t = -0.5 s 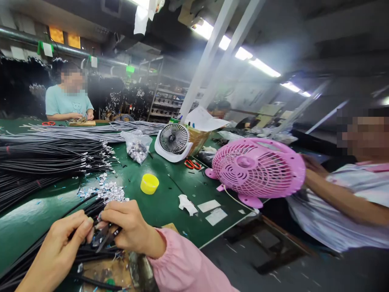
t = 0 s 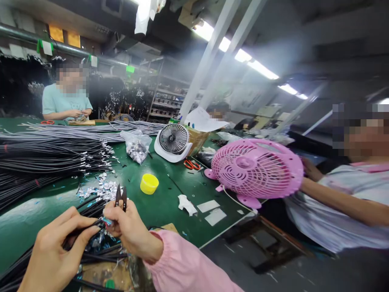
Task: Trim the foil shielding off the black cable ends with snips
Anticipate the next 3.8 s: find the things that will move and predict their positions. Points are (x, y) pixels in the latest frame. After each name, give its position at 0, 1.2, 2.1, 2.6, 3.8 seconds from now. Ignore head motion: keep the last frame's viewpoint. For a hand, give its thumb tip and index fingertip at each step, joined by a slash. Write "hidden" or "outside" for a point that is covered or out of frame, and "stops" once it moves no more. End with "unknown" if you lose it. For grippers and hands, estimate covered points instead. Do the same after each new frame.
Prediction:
black thread snips: (121, 200) (126, 200) (121, 215) (121, 209) (124, 210)
black cable with foil end: (85, 229) (77, 225) (88, 227) (87, 230) (84, 231)
left hand: (96, 225)/(97, 229) (92, 216)/(86, 241) (98, 227)/(98, 223) (98, 227)/(98, 231) (97, 220)/(84, 252)
right hand: (104, 207)/(112, 216) (114, 192)/(112, 197) (107, 216)/(109, 220) (108, 219)/(111, 220) (103, 211)/(102, 222)

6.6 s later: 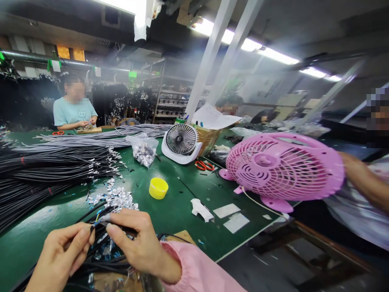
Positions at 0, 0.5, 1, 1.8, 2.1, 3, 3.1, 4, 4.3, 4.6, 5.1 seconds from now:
black thread snips: (126, 230) (122, 236) (129, 217) (130, 210) (140, 201) (133, 214) (150, 190) (138, 211) (166, 194) (131, 232) (167, 191)
black cable with foil end: (85, 232) (89, 241) (94, 244) (95, 238) (91, 238) (97, 237) (91, 241) (99, 242) (88, 239) (93, 238) (87, 235)
right hand: (106, 226)/(102, 232) (98, 244)/(107, 242) (105, 228)/(116, 243) (110, 219)/(119, 232) (122, 203)/(132, 216) (115, 213)/(130, 227) (125, 197)/(133, 213) (111, 221)/(123, 238) (140, 191)/(141, 211) (106, 234)/(117, 246) (134, 191)/(140, 207)

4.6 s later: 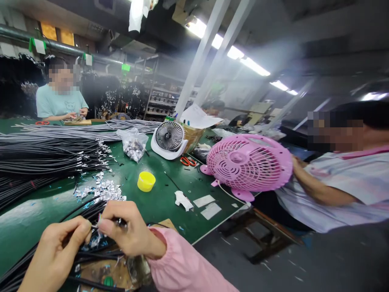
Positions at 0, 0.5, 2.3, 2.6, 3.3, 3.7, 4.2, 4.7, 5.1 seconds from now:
black thread snips: (120, 222) (154, 183) (122, 212) (117, 219) (122, 209) (131, 191) (120, 201) (114, 217) (117, 219)
black cable with foil end: (81, 230) (75, 227) (84, 228) (83, 228) (76, 224) (73, 222) hidden hidden hidden
black cable with foil end: hidden hidden hidden hidden hidden hidden (72, 212) (65, 204) (83, 222)
left hand: (91, 220)/(81, 250) (91, 223)/(86, 235) unknown
right hand: (95, 225)/(105, 236) (124, 184)/(129, 198) (100, 214)/(104, 224) (96, 223)/(101, 229) (104, 211)/(108, 222) (116, 183)/(118, 203) (106, 195)/(107, 213) (98, 220)/(97, 221) (96, 216)/(99, 225)

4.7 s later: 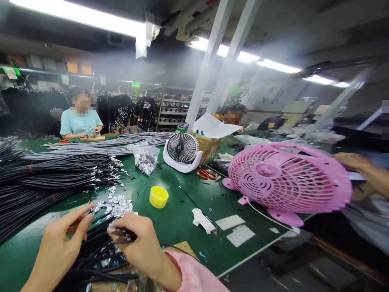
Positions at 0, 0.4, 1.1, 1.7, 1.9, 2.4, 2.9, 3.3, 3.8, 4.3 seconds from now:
black thread snips: (125, 234) (127, 236) (122, 233) (125, 238) (127, 238) (127, 240) (126, 240) (124, 249) (128, 240) (131, 228)
black cable with foil end: (80, 217) (95, 236) (88, 236) (88, 236) (87, 240) (91, 237) (94, 238) (94, 246) (95, 238) (90, 237)
left hand: (93, 216)/(97, 211) (104, 240)/(106, 235) (102, 232)/(98, 241) (101, 232)/(99, 245) (96, 229)/(93, 256) (102, 235)/(103, 237) (102, 237)/(105, 242) (106, 241)/(101, 272) (102, 233)/(95, 257) (102, 236)/(101, 239)
right hand: (109, 235)/(108, 236) (107, 231)/(110, 241) (107, 234)/(103, 223) (110, 233)/(103, 235) (110, 232)/(107, 240) (110, 237)/(106, 242) (110, 239)/(106, 238) (107, 250)/(107, 246) (112, 241)/(110, 240) (112, 223)/(114, 226)

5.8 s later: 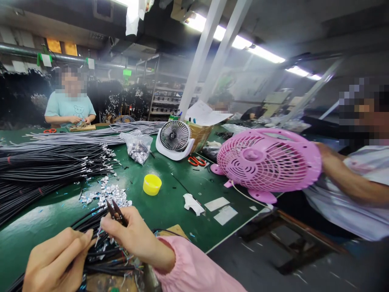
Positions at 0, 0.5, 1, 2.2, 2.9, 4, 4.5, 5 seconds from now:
black thread snips: (117, 214) (114, 216) (115, 214) (122, 224) (123, 219) (122, 230) (122, 241) (121, 228)
right hand: (96, 223)/(111, 236) (102, 229)/(111, 236) (101, 225)/(112, 235) (103, 226)/(108, 230) (102, 229)/(108, 236) (99, 232)/(101, 238) (103, 233)/(106, 242) (101, 228)/(101, 232)

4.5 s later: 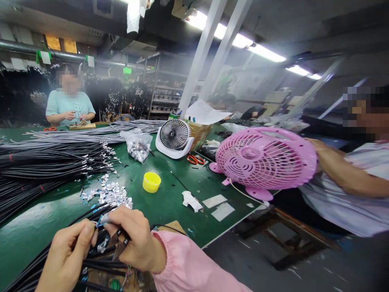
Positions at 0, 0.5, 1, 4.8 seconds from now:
black thread snips: (122, 235) (122, 222) (124, 212) (114, 227)
left hand: (93, 222)/(86, 255) (101, 230)/(97, 250) (96, 230)/(95, 242) (96, 230)/(98, 243)
right hand: (104, 228)/(106, 236) (102, 222)/(102, 226) (101, 217)/(105, 225) (98, 224)/(105, 234)

